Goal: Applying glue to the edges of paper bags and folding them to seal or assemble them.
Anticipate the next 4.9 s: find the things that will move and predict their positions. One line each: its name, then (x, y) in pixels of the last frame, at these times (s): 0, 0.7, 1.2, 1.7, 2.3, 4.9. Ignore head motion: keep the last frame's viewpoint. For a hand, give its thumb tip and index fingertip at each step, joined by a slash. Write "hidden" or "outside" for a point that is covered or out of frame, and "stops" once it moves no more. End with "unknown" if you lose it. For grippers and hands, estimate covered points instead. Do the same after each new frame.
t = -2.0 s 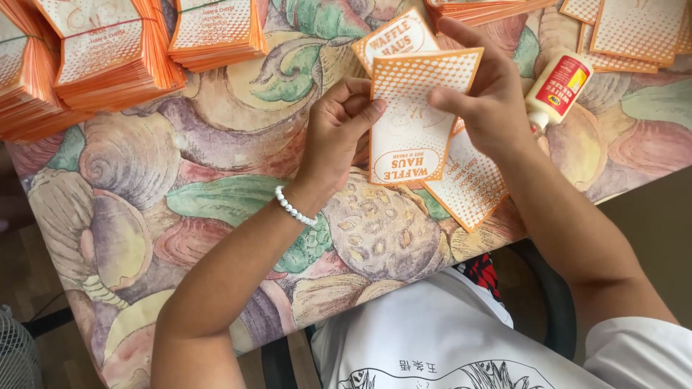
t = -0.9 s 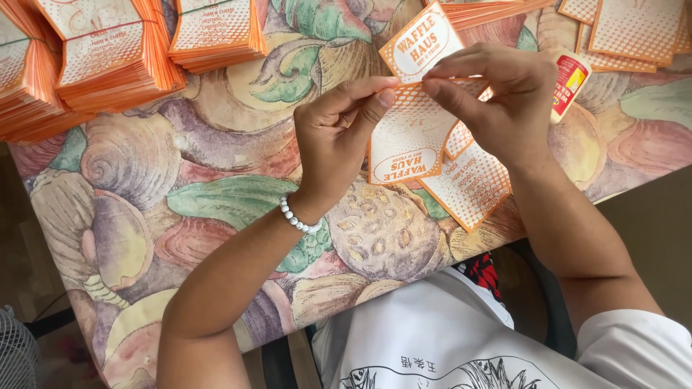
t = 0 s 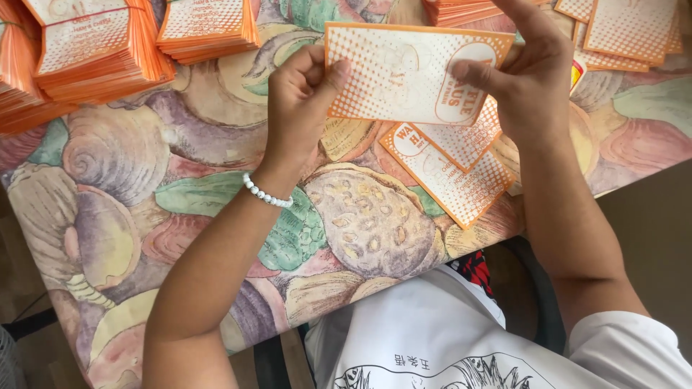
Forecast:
orange and white Waffle Haus paper bag: (413, 76) (413, 85) (417, 86) (417, 98) (438, 93) (609, 1)
orange and white Waffle Haus paper bag: (460, 135) (460, 135) (460, 135) (460, 135) (460, 135) (431, 80)
left hand: (352, 68)/(351, 66) (350, 66)/(352, 55) (354, 67)/(355, 58) (365, 79)/(367, 74) (379, 91)/(380, 87) unknown
right hand: (450, 71)/outside (467, 58)/outside (474, 54)/outside (452, 49)/(472, 28) (570, 30)/(563, 37) (442, 116)/(469, 47)

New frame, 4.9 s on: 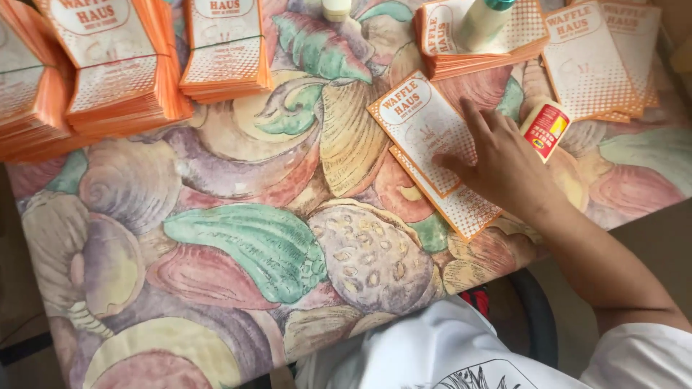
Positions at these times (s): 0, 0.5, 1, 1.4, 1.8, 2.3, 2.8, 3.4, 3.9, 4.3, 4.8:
orange and white Waffle Haus paper bag: (427, 132) (420, 147) (421, 143) (414, 78) (408, 47) (417, 89) (424, 82) (386, 116) (391, 113) (405, 127) (404, 130)
orange and white Waffle Haus paper bag: (460, 205) (460, 205) (460, 212) (413, 166) (388, 141) (375, 131) (381, 126) (348, 85) stops
white glue bottle with red label: (544, 130) (544, 130) (544, 130) (544, 130) (544, 130) (544, 130) (544, 130) (544, 130) (544, 130) (610, 114) (468, 188)
right hand: (438, 159)/(463, 97) (429, 176)/(462, 98) (431, 173)/(460, 106) (428, 110)/(438, 78) (424, 91)/(436, 74) (443, 102)/(454, 68) (427, 107)/(427, 108) (417, 146)/(402, 127) (541, 127)/(600, 110) (588, 122)/(590, 122) (435, 192)/(456, 190)

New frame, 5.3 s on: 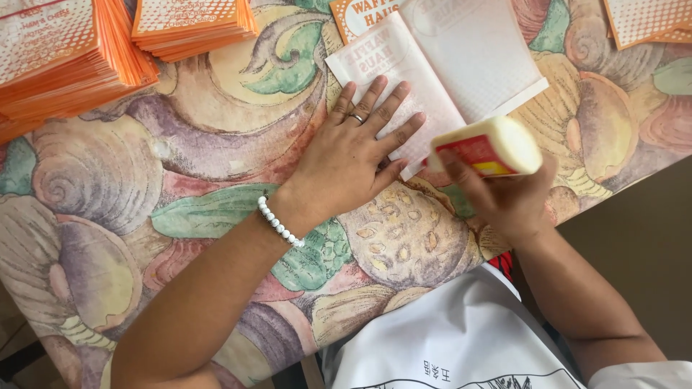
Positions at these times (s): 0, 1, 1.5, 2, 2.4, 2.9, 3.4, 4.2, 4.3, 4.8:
orange and white Waffle Haus paper bag: (436, 70) (438, 78) (438, 76) (442, 75) (440, 76) (435, 79) (413, 92) (456, 88) (453, 88) (459, 97)
white glue bottle with red label: (487, 150) (472, 164) (480, 154) (485, 162) (503, 144) (634, 98) outside (618, 134) (612, 140) (603, 144)
left hand: (409, 163)/(424, 115) (412, 164)/(425, 114) (412, 163)/(426, 114) (412, 162)/(426, 117) (411, 162)/(426, 114) (413, 167)/(425, 118) (384, 158)/(419, 147) (480, 155)/(492, 118) (467, 157)/(492, 118) (450, 174)/(467, 124)
right hand: (448, 156)/(464, 151) (445, 160)/(459, 161) (455, 147)/(477, 154) (463, 151)/(494, 158) (475, 135)/(498, 146) (593, 83)/(602, 93) (654, 102)/(655, 92) (545, 128)/(566, 133) (539, 135)/(561, 141) (531, 140)/(555, 146)

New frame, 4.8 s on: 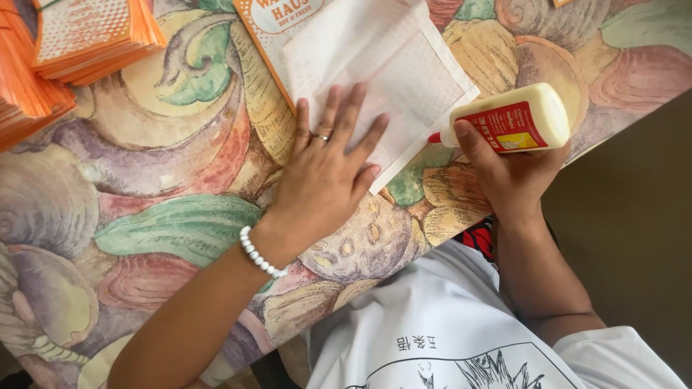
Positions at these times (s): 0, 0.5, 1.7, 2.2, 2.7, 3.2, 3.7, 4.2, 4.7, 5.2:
orange and white Waffle Haus paper bag: (378, 84) (386, 108) (377, 102) (377, 105) (378, 104) (378, 103) (383, 102) (384, 98) (370, 106) (390, 112)
white glue bottle with red label: (508, 123) (500, 174) (455, 188) (441, 193) (479, 166) (505, 151) (563, 116) (597, 92) (572, 15) (572, 15)
left hand: (382, 165)/(392, 111) (384, 195)/(403, 143) (389, 190)/(399, 132) (388, 189)/(398, 130) (389, 189)/(400, 130) (388, 190)/(400, 131) (388, 190)/(399, 131) (387, 189)/(399, 129) (369, 195)/(380, 163) (355, 200)/(381, 174)
right hand: (460, 121)/(486, 124) (470, 166)/(503, 153) (438, 167)/(469, 173) (430, 180)/(460, 174) (471, 147)/(500, 155) (494, 129)/(529, 131) (543, 98)/(585, 117) (599, 59)/(601, 79) (482, 56)/(512, 3) (418, 91)/(473, 83)

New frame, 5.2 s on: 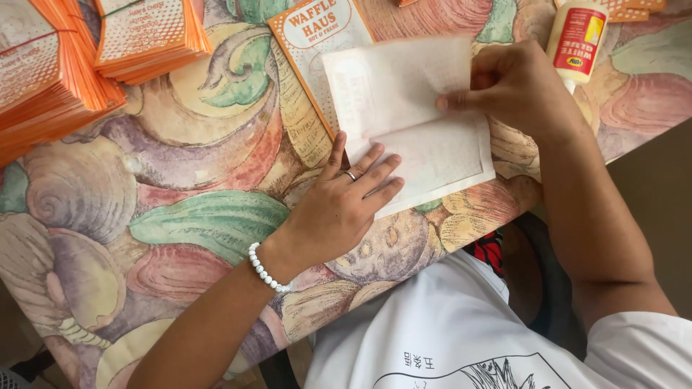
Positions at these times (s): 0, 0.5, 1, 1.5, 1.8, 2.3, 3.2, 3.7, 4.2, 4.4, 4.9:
orange and white Waffle Haus paper bag: (411, 124) (404, 171) (404, 191) (397, 103) (397, 118) (431, 90) (415, 111) (391, 97) (432, 148) (444, 127) (447, 117)
left hand: (373, 205)/(400, 181) (287, 74)/(324, 97) (388, 176)/(407, 155) (363, 131)/(353, 118) (364, 110)/(364, 88) (380, 95)/(382, 76) (382, 121)/(394, 105) (301, 69)/(306, 58) (361, 109)/(365, 90) (368, 107)/(369, 98) (371, 112)/(370, 103)
right hand: (437, 106)/(489, 100) (454, 129)/(458, 115) (448, 175)/(449, 157) (456, 101)/(456, 3) (410, 94)/(433, 15) (459, 81)/outside (419, 106)/(435, 100) (469, 139)/(502, 35) (481, 134)/(517, 37) (501, 100)/(561, 18) (515, 83)/(583, 10)

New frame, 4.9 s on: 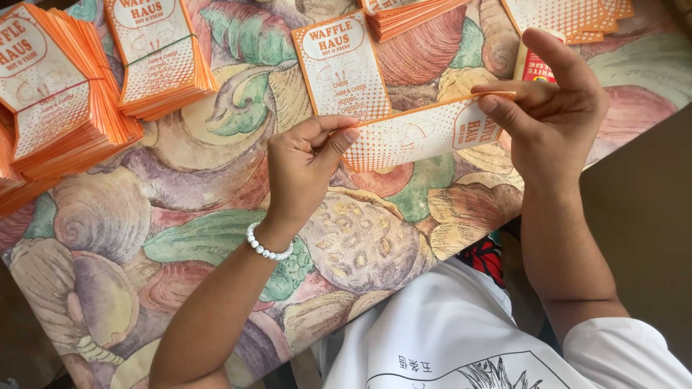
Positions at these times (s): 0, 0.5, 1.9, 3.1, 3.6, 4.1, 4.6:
orange and white Waffle Haus paper bag: (424, 132) (425, 138) (416, 177) (431, 160) (424, 163) stops
left hand: (355, 131)/(355, 124) (360, 135)/(361, 132) (394, 224)/(391, 176) (366, 210)/(368, 156) (370, 210)/(374, 157) stops
right hand: (482, 100)/(532, 36) (498, 79)/(516, 36) (375, 131)/(354, 118) (458, 119)/(442, 120) (396, 160)/(385, 153) (447, 134)/(421, 130) (479, 121)/(463, 116)

